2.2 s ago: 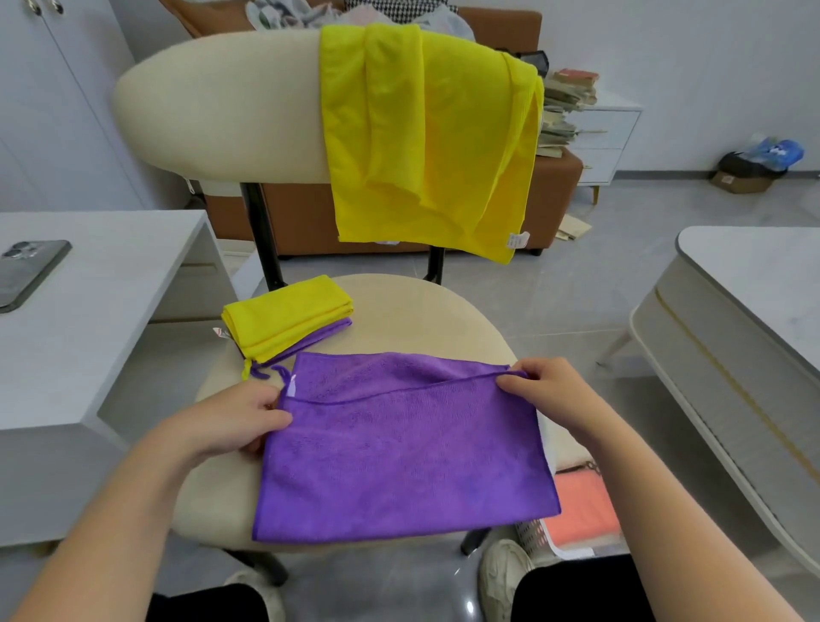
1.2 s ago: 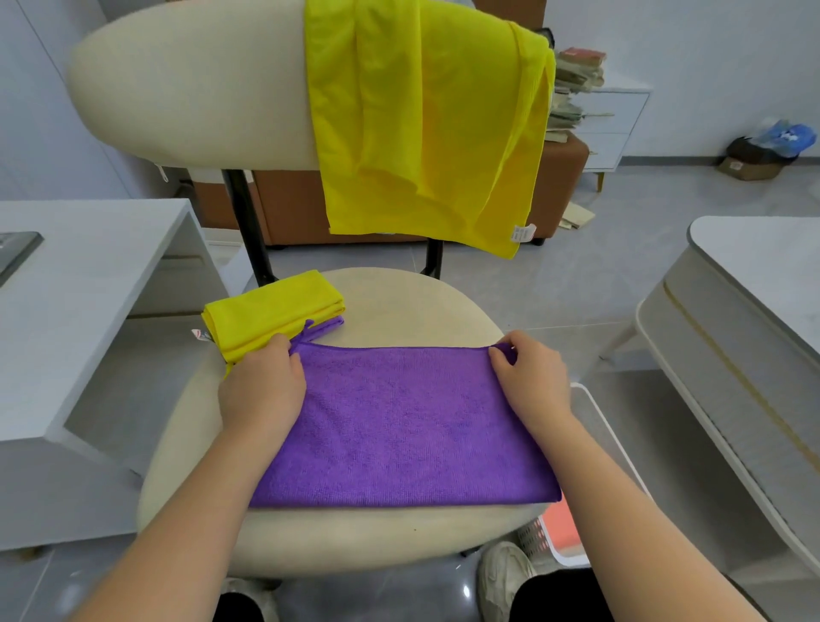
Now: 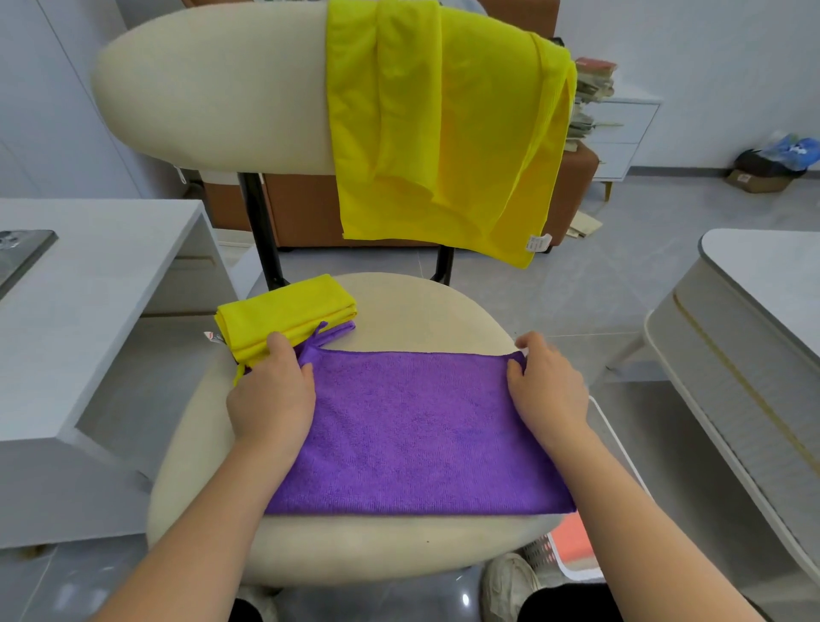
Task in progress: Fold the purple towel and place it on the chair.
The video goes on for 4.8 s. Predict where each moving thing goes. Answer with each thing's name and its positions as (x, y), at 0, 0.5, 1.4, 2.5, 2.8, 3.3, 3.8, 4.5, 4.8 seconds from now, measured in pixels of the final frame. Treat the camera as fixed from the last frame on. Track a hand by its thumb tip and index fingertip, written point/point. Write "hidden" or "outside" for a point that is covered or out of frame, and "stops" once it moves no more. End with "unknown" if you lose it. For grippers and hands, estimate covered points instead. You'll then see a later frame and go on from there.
purple towel: (416, 431) (404, 435) (399, 435) (424, 397) (428, 402) (432, 397) (438, 387) (406, 433) (400, 429)
left hand: (304, 354)/(285, 354) (288, 383)/(282, 392) (278, 379)/(260, 377) (409, 386)/(387, 339) (412, 456)/(416, 384) (398, 514)/(397, 488) (338, 446)/(365, 396) (322, 379)/(336, 384) (319, 372)/(324, 383)
right hand: (522, 357)/(522, 344) (386, 392)/(385, 352) (363, 370)/(360, 338) (456, 394)/(470, 350) (470, 397)/(472, 344) (459, 482)/(428, 433) (442, 466)/(414, 447) (471, 408)/(462, 423) (464, 385)/(463, 412)

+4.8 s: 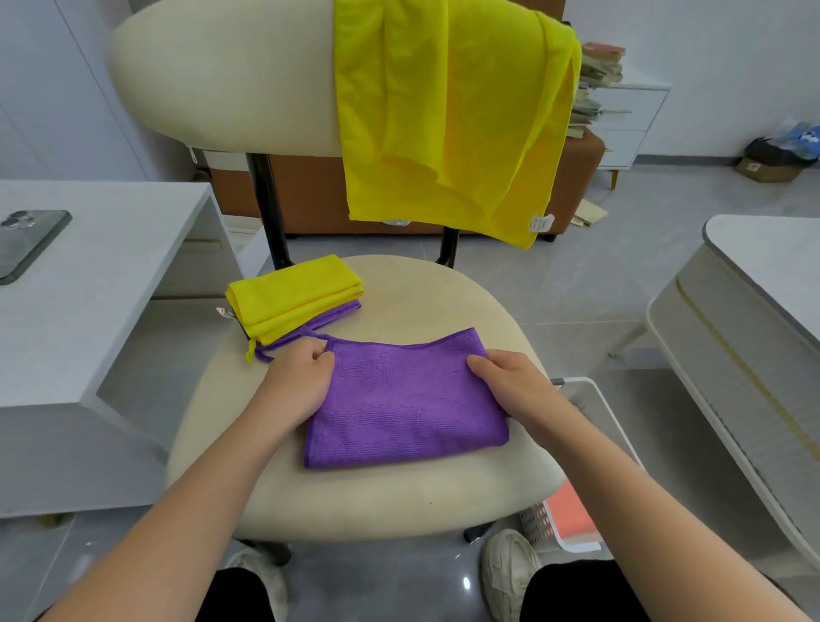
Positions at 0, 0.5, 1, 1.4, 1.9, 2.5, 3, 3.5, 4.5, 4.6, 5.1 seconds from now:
purple towel: (405, 400) (402, 395) (417, 392) (419, 393) (406, 396) (408, 398) (413, 400) (415, 401) (421, 386) (423, 387) (430, 377)
left hand: (327, 345)/(332, 357) (321, 348)/(319, 324) (427, 389)/(417, 340) (430, 389)/(418, 340) (405, 387)/(389, 334) (395, 390)/(388, 344) (376, 386)/(380, 377) (398, 451)/(396, 399) (387, 381)/(393, 368) (389, 372)/(395, 363) (382, 348)/(375, 368)
right hand: (467, 359)/(466, 385) (463, 352)/(475, 370) (476, 357)/(474, 397) (476, 356)/(490, 376) (416, 387)/(427, 336) (442, 373)/(457, 331) (455, 390)/(427, 367) (464, 446)/(426, 387) (477, 378)/(460, 381) (469, 385)/(456, 377) (469, 343)/(482, 370)

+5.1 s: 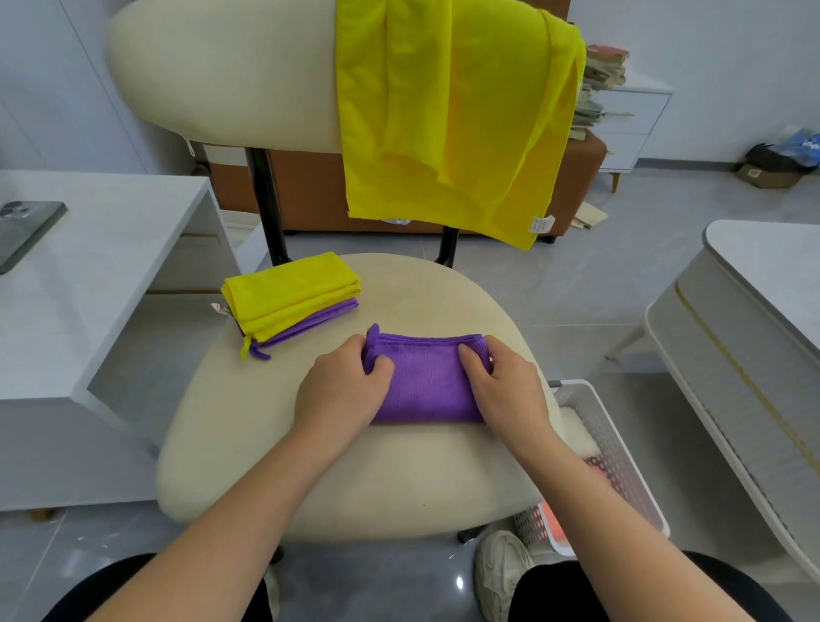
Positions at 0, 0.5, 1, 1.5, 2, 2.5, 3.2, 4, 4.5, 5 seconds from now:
purple towel: (427, 378) (423, 381) (427, 381) (422, 381) (425, 381) (409, 359) (403, 356) (401, 374) (398, 394) (405, 395)
left hand: (378, 347)/(370, 368) (377, 345)/(354, 316) (363, 368)/(371, 368) (439, 422)/(417, 346) (388, 401)/(423, 346) (352, 306)/(357, 322) (356, 326)/(360, 335) (413, 320)/(401, 284) (406, 318)/(416, 334) (407, 333)/(429, 331)
right hand: (467, 344)/(479, 371) (463, 343)/(482, 347) (488, 343)/(485, 339) (438, 401)/(433, 345) (465, 411)/(439, 370) (466, 316)/(456, 338) (453, 329)/(438, 339) (439, 323)/(436, 301) (432, 385)/(424, 376) (464, 365)/(446, 364)

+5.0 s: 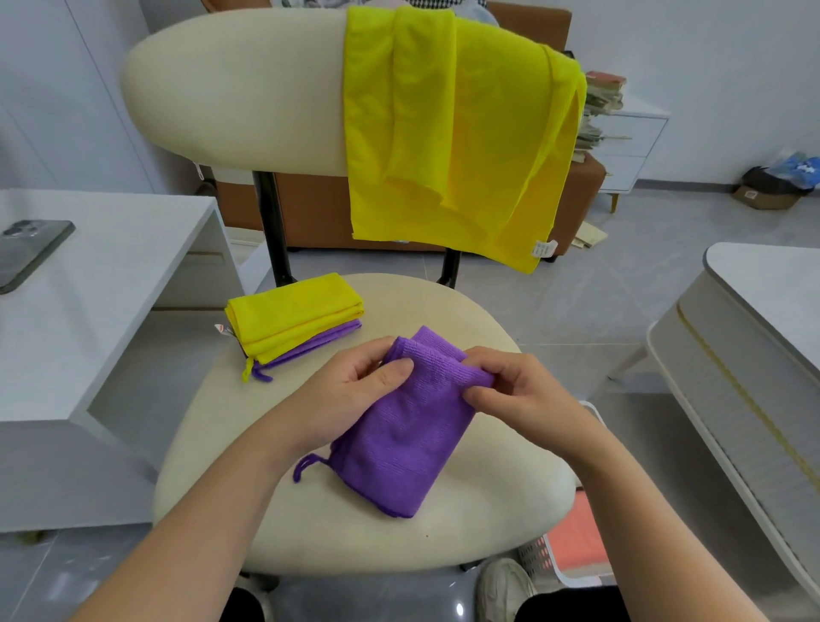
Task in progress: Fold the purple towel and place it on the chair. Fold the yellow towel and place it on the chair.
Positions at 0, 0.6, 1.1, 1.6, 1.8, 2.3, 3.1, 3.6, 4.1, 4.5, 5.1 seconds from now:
purple towel: (409, 423) (407, 430) (434, 387) (438, 397) (424, 396) (427, 374) (433, 316) stops
yellow towel: (466, 115) (466, 115) (466, 115) (466, 115) (466, 115) (466, 115) (466, 115) (479, 93) outside hidden hidden
left hand: (411, 360)/(434, 357) (425, 356)/(421, 375) (413, 388)/(395, 377) (418, 396)/(413, 399) (419, 364)/(410, 324) (418, 392)/(410, 334) (433, 175)/(423, 189) (431, 69)/(430, 67) unknown
right hand: (468, 391)/(450, 390) (439, 376)/(464, 396) (466, 356)/(476, 341) (531, 388)/(493, 379) (442, 384)/(435, 347) (437, 402)/(436, 345) (472, 229)/(478, 231) (503, 148)/(499, 150) unknown

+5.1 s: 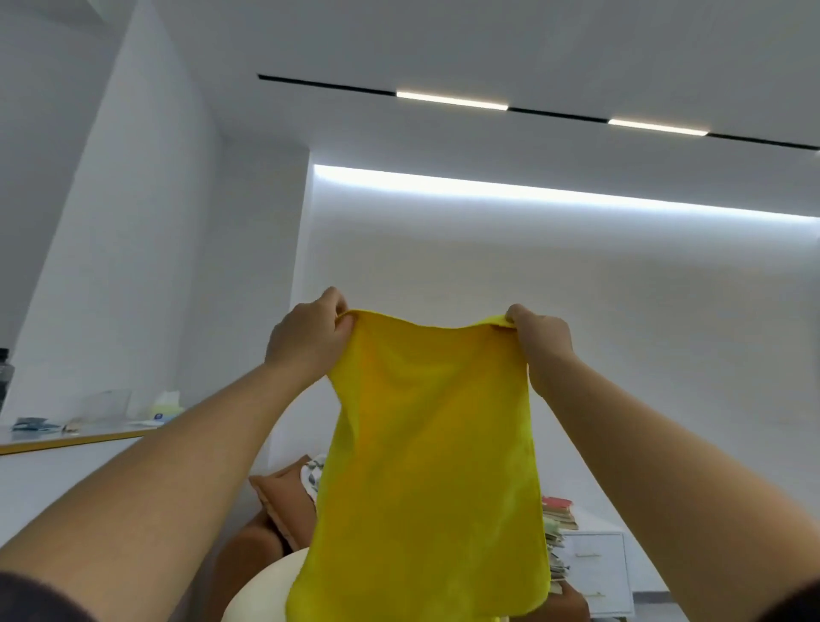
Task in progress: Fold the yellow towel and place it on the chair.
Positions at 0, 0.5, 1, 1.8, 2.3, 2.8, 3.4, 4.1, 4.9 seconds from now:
yellow towel: (429, 468) (431, 496) (399, 513) outside outside outside outside outside outside
left hand: (352, 307)/(343, 312) (323, 381)/(321, 391) (323, 361)/(316, 368) (308, 552)/(302, 570) outside outside outside outside outside
right hand: (511, 316)/(527, 331) (466, 357)/(470, 361) (502, 364)/(503, 365) (499, 546)/(498, 548) outside outside outside outside outside

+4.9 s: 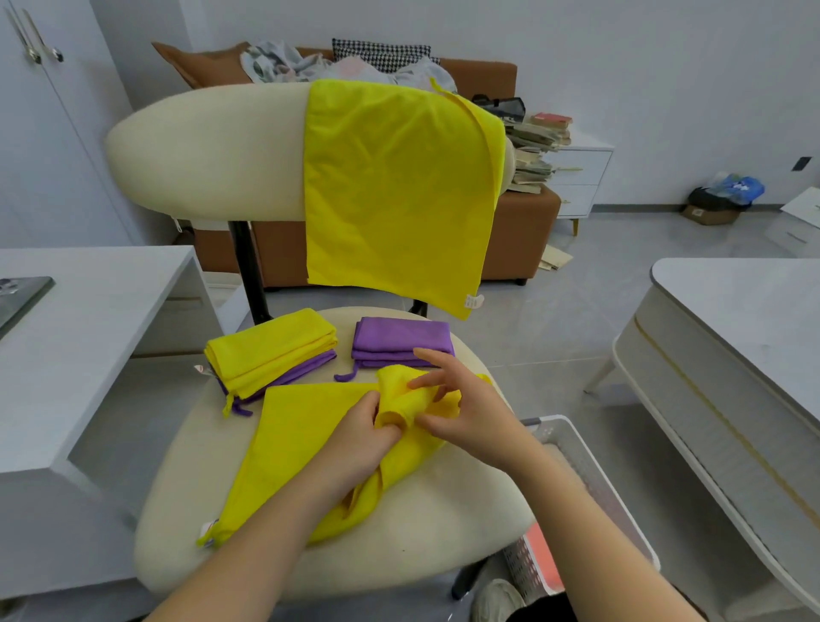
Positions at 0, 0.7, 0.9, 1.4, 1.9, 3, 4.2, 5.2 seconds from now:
yellow towel: (346, 442) (359, 458) (358, 471) (352, 465) (353, 462) (346, 458) (385, 417) (379, 418)
left hand: (408, 419)/(411, 405) (397, 385)/(415, 408) (400, 408)/(396, 418) (399, 405)/(413, 398) (412, 397)/(424, 397) (421, 407)/(417, 413) (284, 440)/(267, 465) (355, 408)/(355, 399)
right hand: (421, 418)/(412, 353) (416, 382)/(414, 388) (413, 397)/(411, 404) (420, 387)/(418, 390) (418, 386)/(423, 384) (433, 391)/(414, 368) (509, 353)/(496, 358) (390, 393)/(386, 384)

